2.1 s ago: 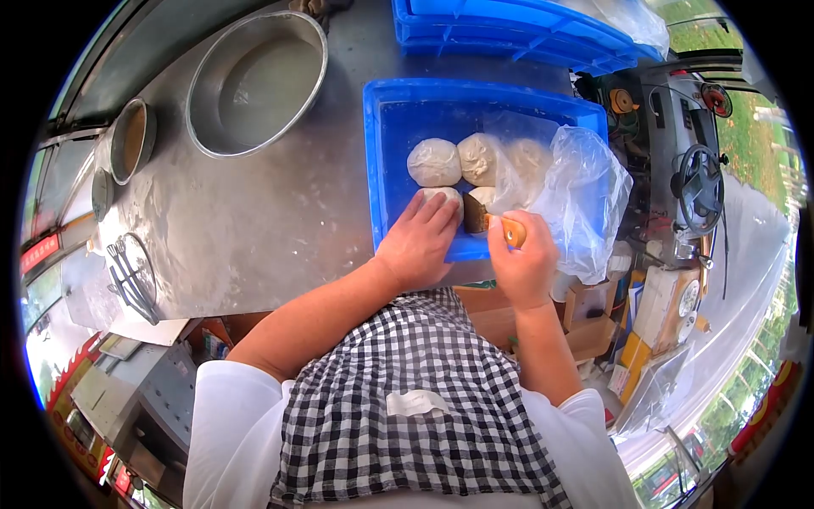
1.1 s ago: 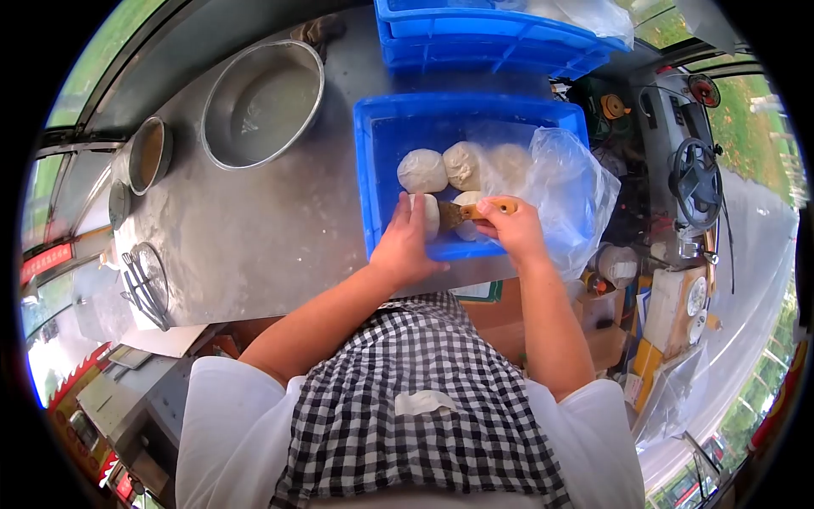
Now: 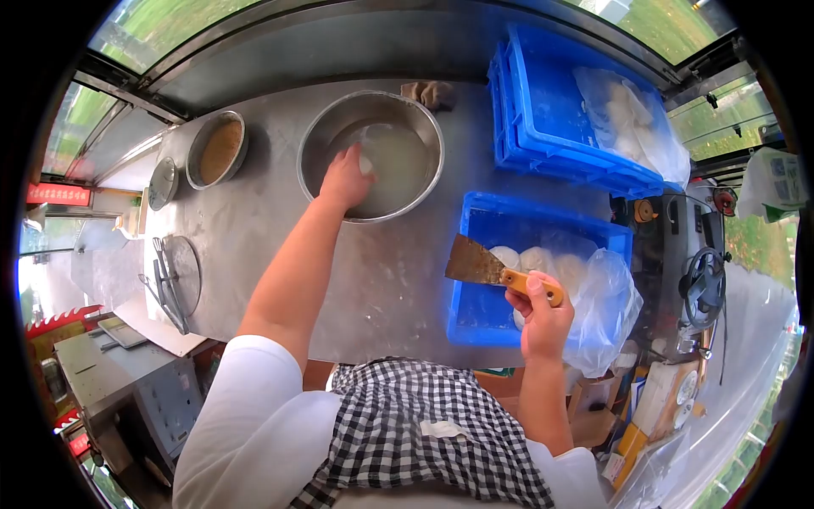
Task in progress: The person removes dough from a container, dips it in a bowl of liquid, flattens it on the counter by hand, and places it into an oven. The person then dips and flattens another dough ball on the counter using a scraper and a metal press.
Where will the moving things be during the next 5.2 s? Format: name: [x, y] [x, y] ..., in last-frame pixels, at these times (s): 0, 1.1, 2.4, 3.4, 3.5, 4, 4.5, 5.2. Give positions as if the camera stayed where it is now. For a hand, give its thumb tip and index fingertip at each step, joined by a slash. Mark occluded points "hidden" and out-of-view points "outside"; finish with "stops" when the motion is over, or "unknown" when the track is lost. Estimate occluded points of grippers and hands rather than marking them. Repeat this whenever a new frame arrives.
white dough piece: [362, 164] [361, 170] [248, 268] [237, 278] [229, 284] [230, 276] [237, 270] [247, 267]
wooden-handled scraper: [499, 271] [395, 156] [299, 233] [308, 241] stops
left hand: [370, 174]/[354, 142] [355, 157]/[348, 158] [255, 259]/[244, 235] [238, 281]/[229, 258] [218, 283]/[208, 265] [214, 290]/[202, 273] stops
right hand: [535, 277]/[531, 272] [396, 134]/[400, 144] [283, 238]/[293, 231] [238, 278]/[229, 252] [225, 283]/[217, 256] [223, 276]/[222, 241] [233, 259]/[231, 269] [203, 130]/[201, 138]

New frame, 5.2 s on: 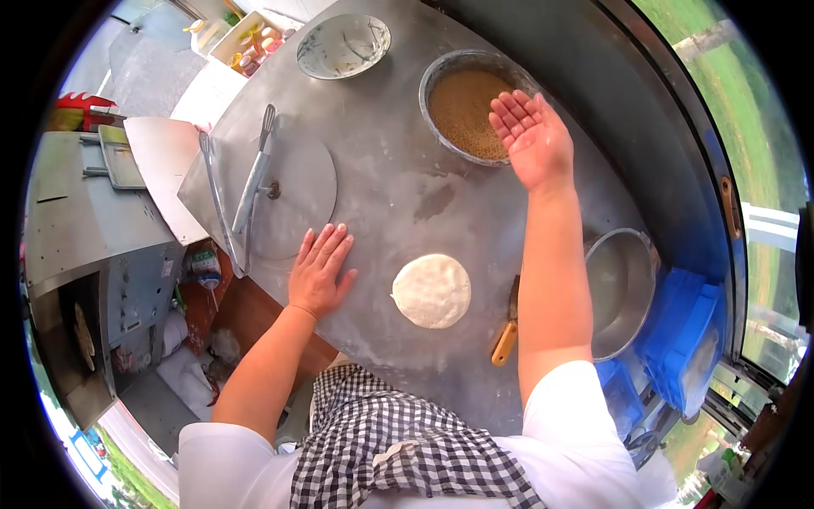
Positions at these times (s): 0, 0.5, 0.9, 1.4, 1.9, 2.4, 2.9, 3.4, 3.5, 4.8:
left hand: [348, 270]/[350, 237] [348, 269]/[349, 237] [349, 269]/[350, 237] [348, 264]/[348, 234] [460, 298]/[470, 261] [452, 312]/[468, 272] [446, 349]/[471, 317] [455, 322]/[468, 280] [448, 319]/[463, 279] [364, 302]/[368, 267]
right hand: [537, 97]/[517, 96] [515, 154]/[487, 150] [441, 276]/[422, 278] [468, 264]/[441, 259] [516, 320]/[488, 313] [534, 351]/[514, 343] [533, 353]/[513, 347] [509, 348]/[490, 344] [511, 345]/[491, 341] [385, 304]/[408, 264]

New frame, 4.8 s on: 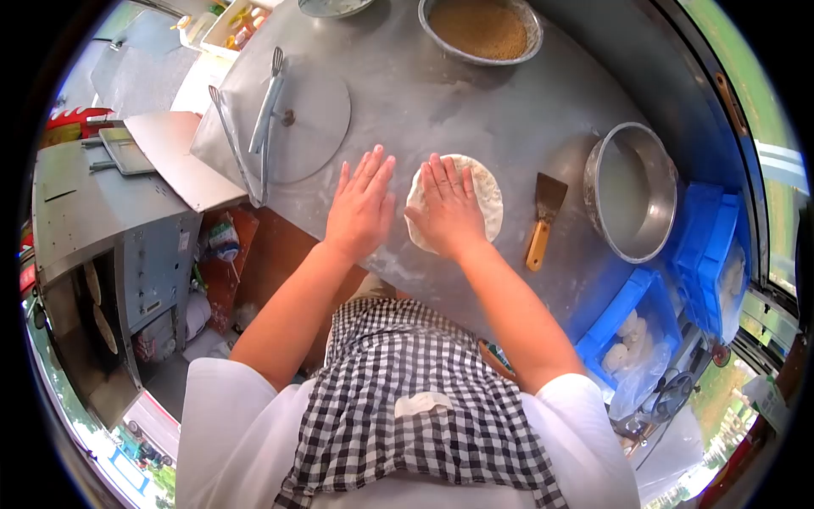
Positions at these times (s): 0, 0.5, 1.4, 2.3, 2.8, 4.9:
left hand: [387, 200]/[389, 163] [431, 237]/[431, 190] [471, 293]/[491, 246] [476, 202]/[480, 153] [444, 282]/[462, 238] unknown
right hand: [409, 206]/[428, 164] [443, 209]/[457, 170] [533, 237]/[547, 210] [517, 205]/[504, 195] [494, 205]/[475, 202] [649, 181]/[642, 174]

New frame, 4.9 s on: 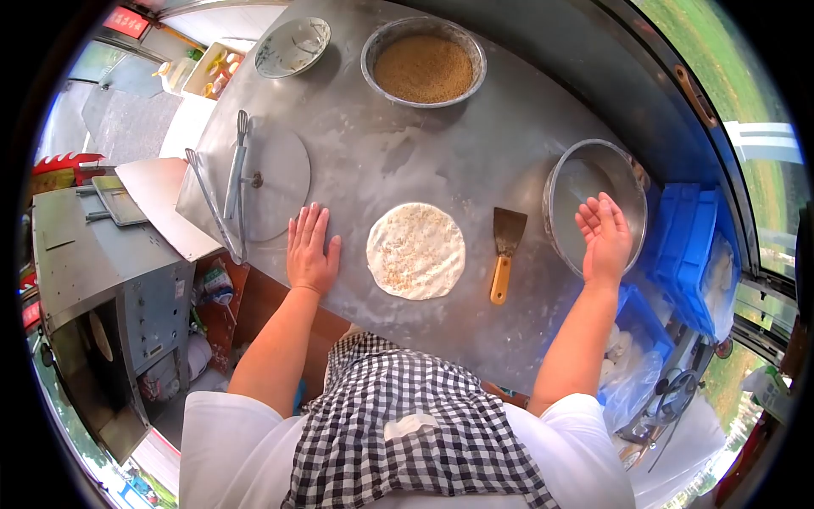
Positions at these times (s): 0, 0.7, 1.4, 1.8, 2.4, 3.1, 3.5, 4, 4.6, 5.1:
wooden-handled scraper: [505, 255] [505, 255] [505, 255] [505, 255] [505, 255] [501, 246] [532, 162] [430, 210] [412, 199] [384, 201]
right hand: [605, 202]/[599, 194] [595, 205]/[594, 198] [589, 194]/[592, 185] [494, 149]/[502, 137] [481, 134]/[482, 123] [495, 279]/[513, 274] [556, 169]/[562, 157] [452, 218]/[458, 204] [441, 207]/[445, 191] [409, 203]/[409, 186]

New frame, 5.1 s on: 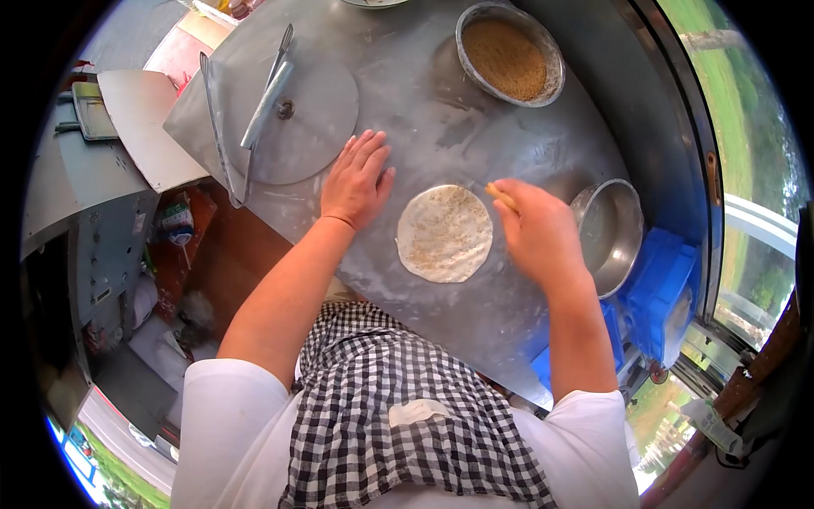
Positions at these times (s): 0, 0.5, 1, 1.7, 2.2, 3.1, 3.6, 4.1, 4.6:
wooden-handled scraper: [491, 191] [459, 196] [450, 193] [543, 237] [515, 262] stops
round metal press with handle: [284, 109] [284, 109] [284, 109] [284, 109] [284, 109] [359, 132] [389, 108] [453, 231] [459, 244]
right hand: [501, 197]/[503, 180] [479, 203]/[476, 186] [476, 207]/[467, 190] [550, 266]/[553, 246] [501, 304]/[515, 281] [507, 291]/[523, 273] [504, 288]/[518, 270] [511, 281]/[527, 263] [488, 242]/[503, 217]

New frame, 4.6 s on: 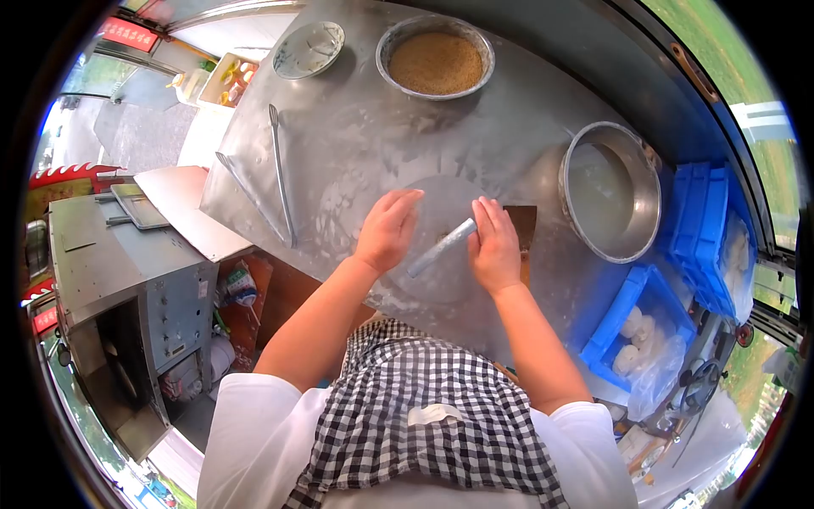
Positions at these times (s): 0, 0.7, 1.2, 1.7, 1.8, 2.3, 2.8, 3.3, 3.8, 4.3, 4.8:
left hand: [418, 214]/[418, 195] [444, 223]/[438, 184] [437, 229]/[433, 191] [441, 226]/[434, 188] [440, 224]/[432, 187] [424, 230]/[420, 191] [438, 264]/[428, 217] [439, 256]/[425, 206] [423, 231]/[421, 187] [427, 235]/[420, 191] [455, 244]/[443, 231]
right hand: [472, 232]/[477, 203] [459, 226]/[468, 191] [457, 235]/[469, 198] [455, 235]/[469, 199] unknown

